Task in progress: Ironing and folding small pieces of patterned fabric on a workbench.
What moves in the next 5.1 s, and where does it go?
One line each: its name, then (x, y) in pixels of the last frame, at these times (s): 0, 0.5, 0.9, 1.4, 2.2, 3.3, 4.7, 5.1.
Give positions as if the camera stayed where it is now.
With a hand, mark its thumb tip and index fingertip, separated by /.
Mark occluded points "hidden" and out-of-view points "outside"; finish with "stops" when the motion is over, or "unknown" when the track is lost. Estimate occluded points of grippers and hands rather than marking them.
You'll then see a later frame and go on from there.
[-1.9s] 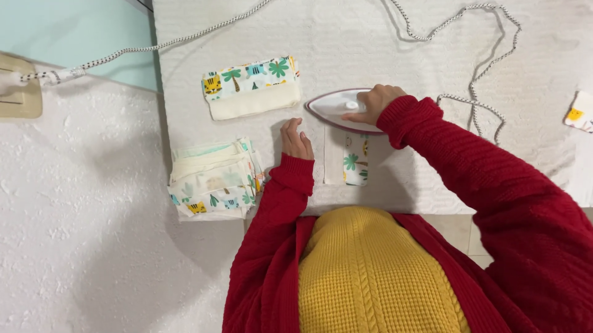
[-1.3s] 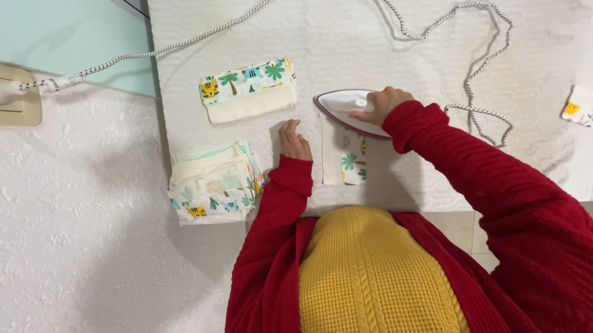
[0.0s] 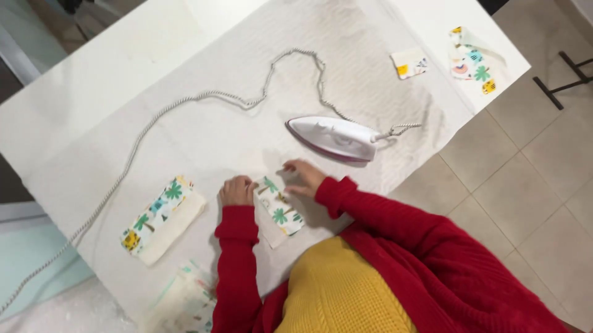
white and purple iron: (334, 138) (334, 138) (334, 138) (334, 138) (334, 138) (334, 138) (309, 144) (301, 148)
palm-print and cream fabric piece: (276, 210) (254, 225) (262, 216) (210, 270) outside hidden outside outside
tiger-print and cream fabric piece: (163, 219) (163, 219) (163, 219) (163, 219) (132, 233) (180, 284) (245, 208) (212, 215)
left hand: (255, 187)/(250, 184) (215, 230)/(198, 220) (237, 239)/(232, 234) (188, 301)/(173, 296) outside (174, 264)/(165, 257) (225, 181)/(214, 166) (214, 180)/(203, 162)
right hand: (286, 190)/(286, 165) (279, 221)/(270, 212) (275, 196)/(271, 183) (233, 247)/(232, 236) (164, 232)/(162, 227) (173, 267)/(170, 256) (307, 141)/(318, 127) (298, 155)/(318, 141)

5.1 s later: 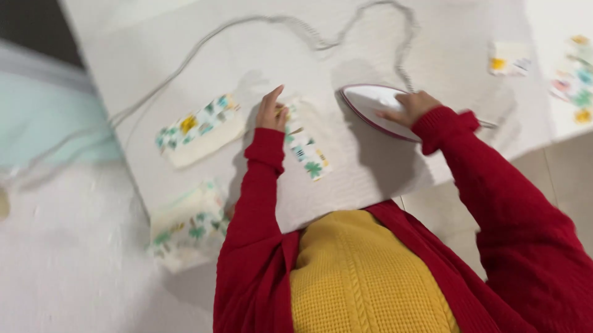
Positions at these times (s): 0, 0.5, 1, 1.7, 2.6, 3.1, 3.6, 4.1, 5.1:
white and purple iron: (382, 110) (313, 150) (293, 114) (311, 142) (358, 84) (374, 89) stops
tiger-print and cream fabric piece: (309, 139) (263, 159) (263, 159) (263, 159) (305, 148) (338, 153) (320, 167) (302, 165) (307, 166)
left hand: (284, 110)/(282, 88) (256, 162)/(244, 150) (252, 162)/(242, 151) (253, 163)/(245, 152) (284, 118)/(276, 110) (298, 127)/(294, 123) (298, 151)/(297, 137) (285, 133)/(283, 131) (282, 148)/(287, 137)
right hand: (377, 116)/(400, 109) (314, 162)/(329, 146) (292, 118)/(307, 101) (311, 150)/(328, 137) (354, 82)/(381, 83) (317, 128)/(306, 106) (327, 147)/(324, 146) (309, 128)/(311, 123) (316, 129)/(314, 127)

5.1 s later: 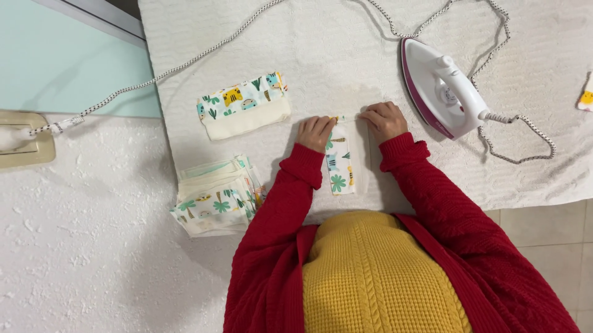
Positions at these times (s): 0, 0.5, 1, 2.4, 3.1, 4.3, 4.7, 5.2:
white and purple iron: (442, 89) (442, 89) (414, 99) (370, 106) (340, 111) (331, 109) stops
left hand: (325, 130)/(333, 119) (346, 137)/(348, 113) (347, 136)/(347, 112) (336, 140)/(330, 127) (302, 137)/(306, 140) (314, 135)/(314, 143) stops
right hand: (365, 117)/(364, 115) (379, 106)/(377, 107) (411, 94)/(434, 87) (368, 120)/(394, 106) (340, 124)/(359, 105) (335, 125)/(355, 104) stops

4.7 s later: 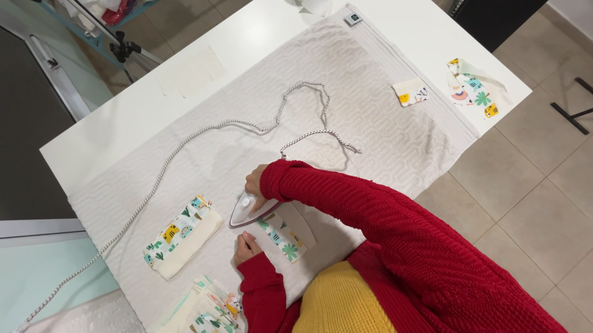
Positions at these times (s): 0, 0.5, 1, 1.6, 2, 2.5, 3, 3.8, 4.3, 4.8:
white and purple iron: (249, 205) (249, 205) (250, 204) (250, 204) (251, 202) (285, 181) (314, 169) (325, 172) stops
tiger-print and cream fabric piece: (285, 233) (285, 233) (285, 233) (285, 233) (285, 233) (285, 233) (282, 236) (267, 241) (281, 233) (281, 232)
left hand: (246, 233)/(252, 239) (246, 233)/(253, 238) (246, 232)/(253, 236) (246, 232)/(252, 235) (250, 239)/(248, 236) (245, 225)/(245, 224) (267, 210)/(262, 207) (233, 242)/(215, 233) (293, 271)/(287, 261) (263, 224)/(257, 218)
right hand: (255, 216)/(263, 193) (255, 215)/(264, 192) (255, 214)/(265, 192) (255, 214)/(262, 191) (251, 215)/(261, 194) (276, 186)/(299, 174) (306, 166)/(318, 148) (295, 241)/(290, 233) (262, 217)/(255, 204) (269, 210)/(263, 202)

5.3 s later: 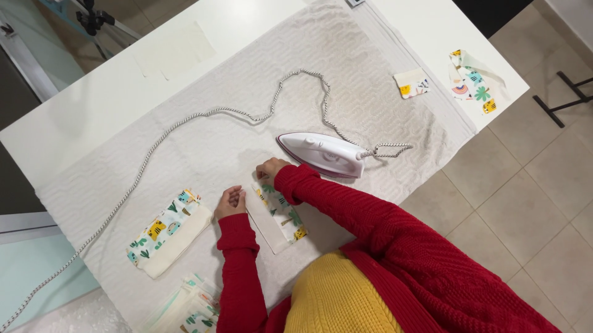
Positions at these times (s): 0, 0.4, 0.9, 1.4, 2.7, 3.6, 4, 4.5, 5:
left hand: (244, 192)/(239, 187) (244, 193)/(239, 188) (242, 193)/(239, 189) (241, 193)/(239, 189) (241, 194)/(238, 190) (244, 192)/(238, 185) (241, 195)/(238, 191) (247, 201)/(250, 191) (245, 203)/(255, 189)

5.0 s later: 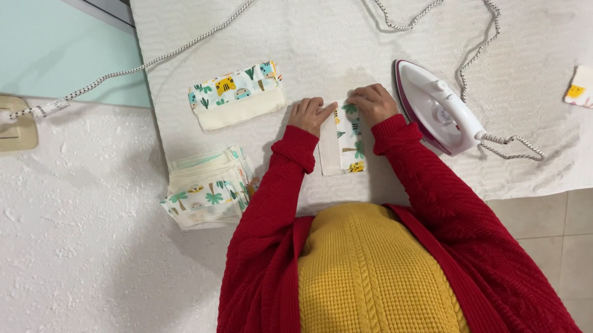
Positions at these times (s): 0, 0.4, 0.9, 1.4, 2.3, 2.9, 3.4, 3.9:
white and purple iron: (437, 108) (437, 108) (409, 105) (394, 106) (361, 98) (339, 97) (336, 103) (333, 104)
left hand: (315, 113)/(334, 105) (308, 116)/(338, 102) (313, 117)/(338, 102) (310, 118)/(337, 103) (308, 124)/(316, 113) (298, 142)/(303, 145) (293, 145)/(300, 148) (293, 145)/(299, 149)
right hand: (357, 100)/(351, 98) (390, 92)/(380, 86) (400, 103)/(423, 98) (386, 113)/(412, 103) (356, 112)/(380, 98) (331, 112)/(352, 90) (329, 115)/(350, 100) (327, 118)/(347, 102)

